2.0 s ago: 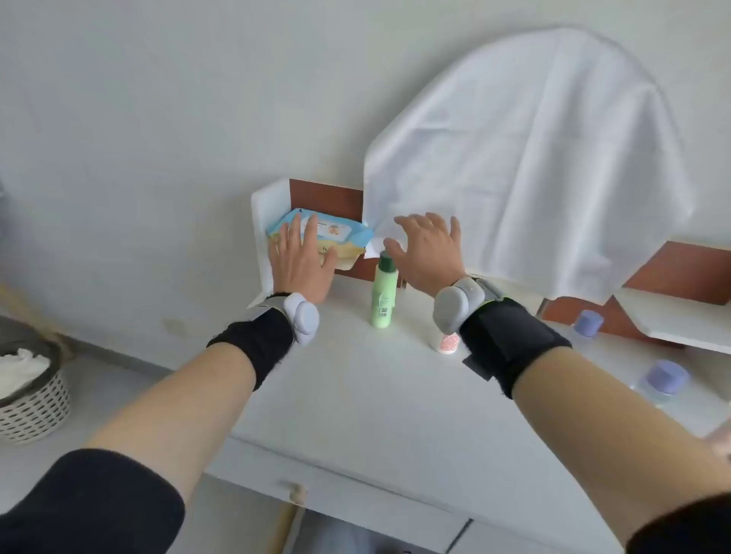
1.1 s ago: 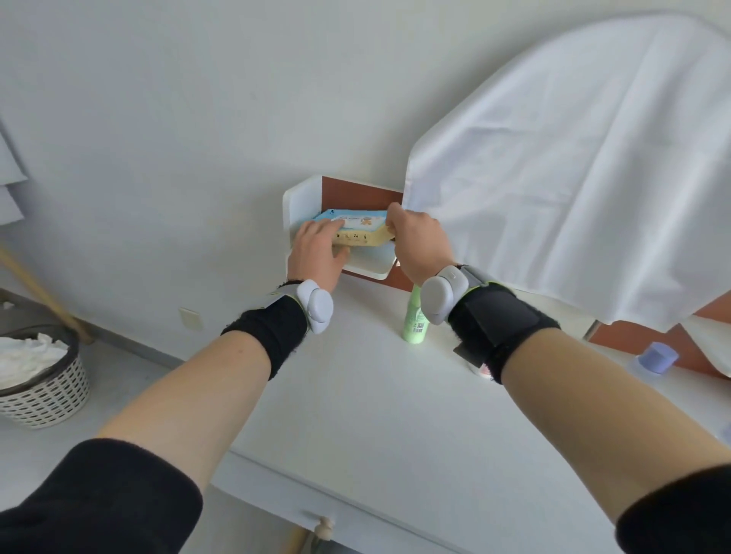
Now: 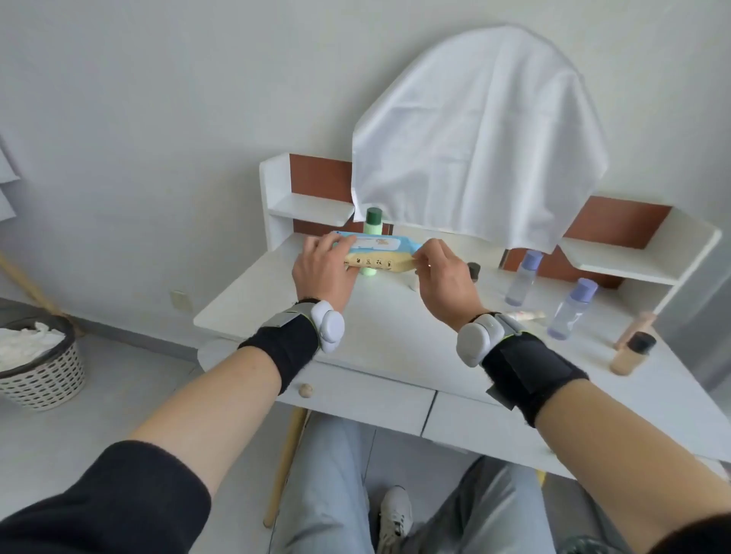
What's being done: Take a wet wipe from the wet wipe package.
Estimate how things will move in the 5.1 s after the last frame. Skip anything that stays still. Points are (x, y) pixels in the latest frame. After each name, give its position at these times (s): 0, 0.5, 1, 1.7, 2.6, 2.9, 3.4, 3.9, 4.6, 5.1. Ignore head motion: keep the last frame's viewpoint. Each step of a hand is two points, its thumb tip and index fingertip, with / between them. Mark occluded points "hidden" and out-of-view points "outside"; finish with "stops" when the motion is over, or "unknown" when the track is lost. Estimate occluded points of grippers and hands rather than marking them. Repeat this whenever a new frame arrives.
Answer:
blue and yellow wet wipe package: (377, 250) (404, 314) (401, 317) (402, 318) (402, 320) (404, 323) (402, 330) (408, 333) (406, 338) (396, 330)
left hand: (355, 268)/(353, 242) (405, 325)/(389, 300) (400, 313)/(399, 299) (390, 310)/(398, 298) (394, 324)/(391, 275) (393, 326)/(386, 291) (390, 317)/(392, 300) (412, 318)/(411, 319) (417, 316)/(403, 321) (389, 291)/(389, 302)
right hand: (425, 261)/(423, 262) (451, 315)/(450, 323) (400, 320)/(406, 302) (400, 321)/(407, 305) (427, 294)/(422, 291) (433, 294)/(442, 296) (428, 315)/(419, 309) (435, 320)/(411, 313) (434, 317)/(412, 311) (422, 319)/(416, 309)

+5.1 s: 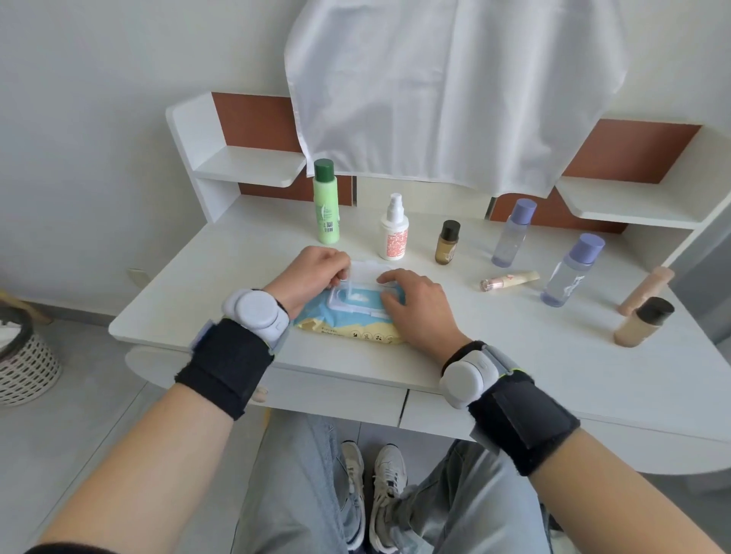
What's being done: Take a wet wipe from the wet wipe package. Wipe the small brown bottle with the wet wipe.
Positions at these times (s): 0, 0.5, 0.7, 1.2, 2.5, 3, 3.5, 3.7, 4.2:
blue and yellow wet wipe package: (356, 310) (343, 311) (338, 312) (338, 311) (363, 318) (375, 320) (314, 297) (277, 285) (240, 308)
white wet wipe: hidden hidden hidden (356, 287) (447, 243) (454, 261) (443, 280) (433, 278) (433, 284)
left hand: (345, 263)/(345, 277) (331, 267)/(337, 279) (331, 267)/(335, 280) (331, 267)/(337, 277) (343, 271)/(348, 283) (371, 308)/(384, 305) (303, 290)/(322, 289) (266, 279)/(286, 276) (431, 268)/(427, 232)
right hand: (389, 292)/(381, 279) (363, 292)/(357, 289) (357, 294)/(351, 291) (366, 276)/(362, 278) (489, 202)/(492, 197) (490, 216)/(494, 212) (481, 228)/(480, 224) (468, 226)/(465, 223) (457, 231)/(449, 230)

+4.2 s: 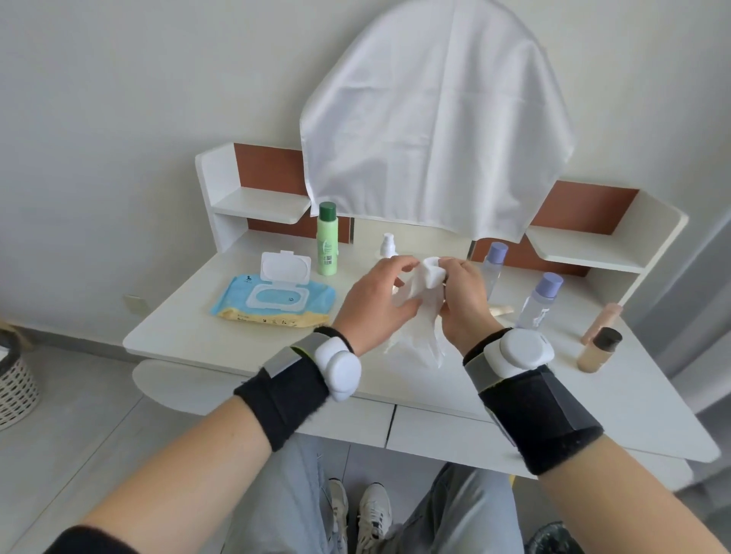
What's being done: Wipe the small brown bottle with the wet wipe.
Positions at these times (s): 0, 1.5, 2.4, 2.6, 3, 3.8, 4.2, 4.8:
white wet wipe: (420, 311) (446, 314) (422, 314) (418, 310) (421, 315) (430, 318) (428, 312) (423, 308)
white wet wipe: hidden (321, 267) (281, 293) stops
left hand: (418, 296)/(416, 265) (296, 241)/(305, 244) (406, 285)/(405, 290) (393, 264)/(398, 269) (408, 262)/(420, 272) (406, 276)/(439, 297) (413, 284)/(425, 281) (383, 282)/(410, 283)
right hand: (441, 266)/(434, 265) (435, 273)/(431, 280) (422, 275)/(418, 274) (434, 294)/(421, 288) (433, 301)/(419, 312) (431, 306)/(434, 288) (449, 290)/(435, 292) (473, 307)/(468, 313)

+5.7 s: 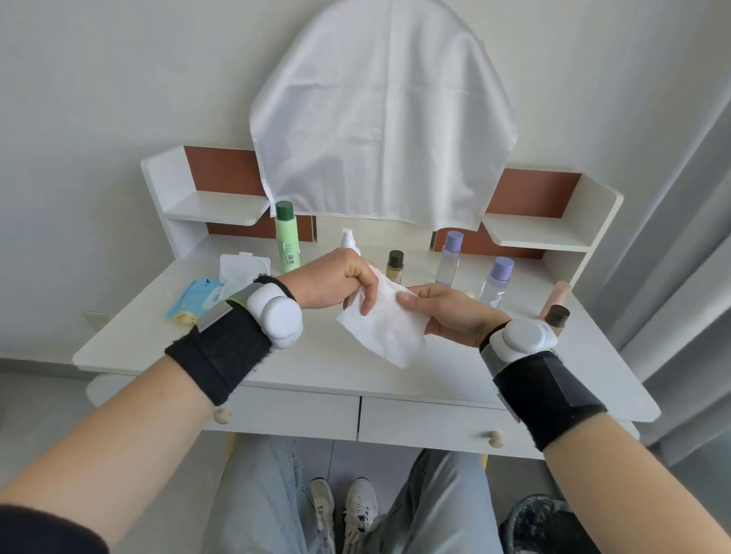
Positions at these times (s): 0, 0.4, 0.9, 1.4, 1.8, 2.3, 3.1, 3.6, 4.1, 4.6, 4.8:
white wet wipe: (386, 320) (376, 341) (411, 330) (425, 319) (447, 293) (432, 280) (452, 304) (440, 306) stops
small brown bottle with black cap: (394, 268) (394, 268) (394, 268) (394, 270) (401, 284) (413, 286) (398, 269) (388, 300) (384, 310) stops
left hand: (345, 286)/(366, 312) (360, 301)/(394, 315) (381, 263)/(393, 266) (398, 258)/(398, 248) (402, 258)/(412, 264) (412, 254)/(401, 275) (406, 237)/(393, 250) (407, 277)/(380, 281) (403, 290)/(374, 290) (406, 299)/(399, 287) (391, 308)/(404, 291)
right hand: (397, 298)/(387, 317) (382, 329)/(379, 323) (414, 323)/(398, 313) (432, 298)/(418, 295) (462, 275)/(449, 277) (439, 268)/(415, 268) (471, 286)/(462, 288) (456, 290)/(445, 286) (472, 290)/(450, 282) (450, 308)/(440, 286) (445, 310)/(438, 292)

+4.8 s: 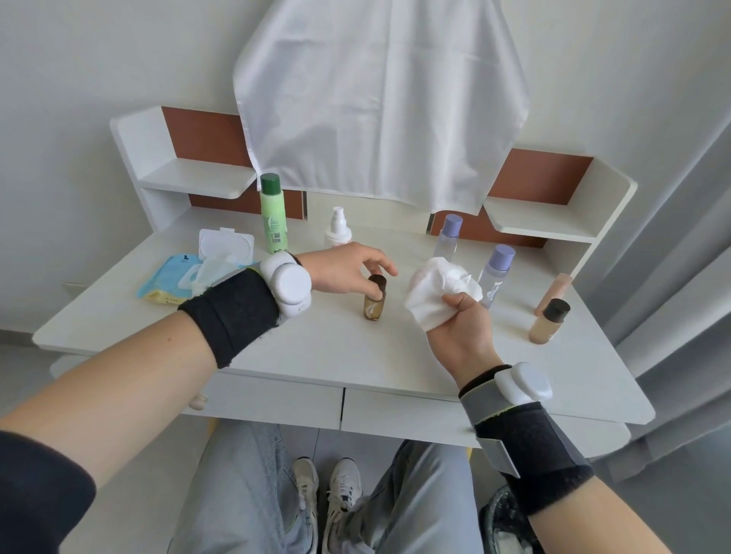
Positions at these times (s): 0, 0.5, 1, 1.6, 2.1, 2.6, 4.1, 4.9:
white wet wipe: (437, 290) (443, 286) (435, 273) (441, 280) (452, 295) (436, 297) (387, 311) (395, 327)
small brown bottle with black cap: (375, 297) (383, 300) (400, 297) (408, 292) (383, 274) (371, 279) stops
left hand: (382, 294)/(397, 276) (384, 271)/(383, 279) (401, 260)/(387, 283) (408, 256)/(397, 280) (381, 241)/(371, 260) (382, 267)/(379, 261) (372, 298)/(385, 300) (366, 298)/(368, 303)
right hand: (440, 299)/(433, 279) (441, 292)/(441, 278) (434, 282)/(414, 263) (444, 286)/(435, 268) (463, 298)/(461, 278) (449, 297)/(437, 280) (409, 310)/(388, 299) (396, 309)/(390, 311)

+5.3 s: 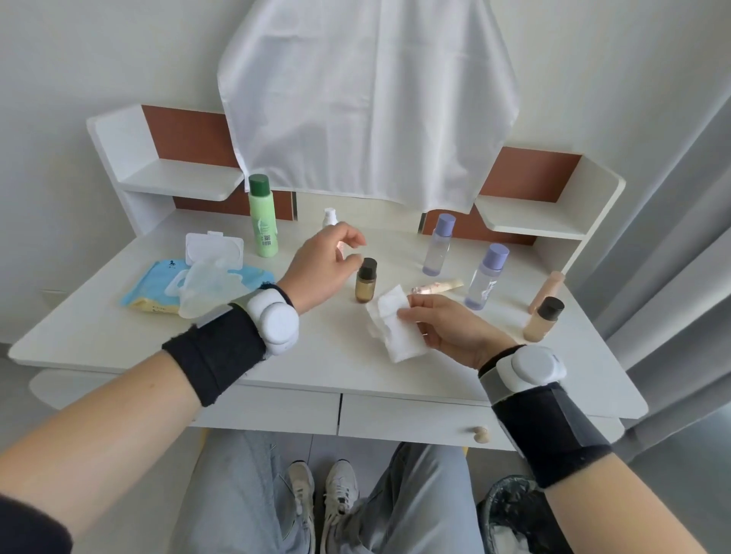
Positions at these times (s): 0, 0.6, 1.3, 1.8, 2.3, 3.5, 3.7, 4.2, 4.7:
white wet wipe: (396, 323) (404, 274) (403, 311) (393, 282) (395, 297) (437, 306) (439, 311) (496, 313) (592, 340)
small brown bottle with black cap: (365, 280) (393, 282) (404, 296) (393, 285) (401, 299) (368, 291) (371, 291) stops
left hand: (356, 258)/(362, 247) (381, 258)/(387, 251) (390, 280)/(408, 265) (396, 253)/(384, 267) (391, 271)/(398, 271) (372, 265)/(377, 261) (378, 273)/(386, 259) (454, 278)/(454, 272) (556, 307)/(556, 291)
right hand: (396, 314)/(387, 316) (422, 276)/(396, 268) (399, 278)/(382, 303) (383, 288)/(392, 281) (399, 274)/(387, 295) (449, 283)/(426, 291) (451, 296)/(432, 297) (511, 302)/(498, 299) (599, 334)/(580, 325)

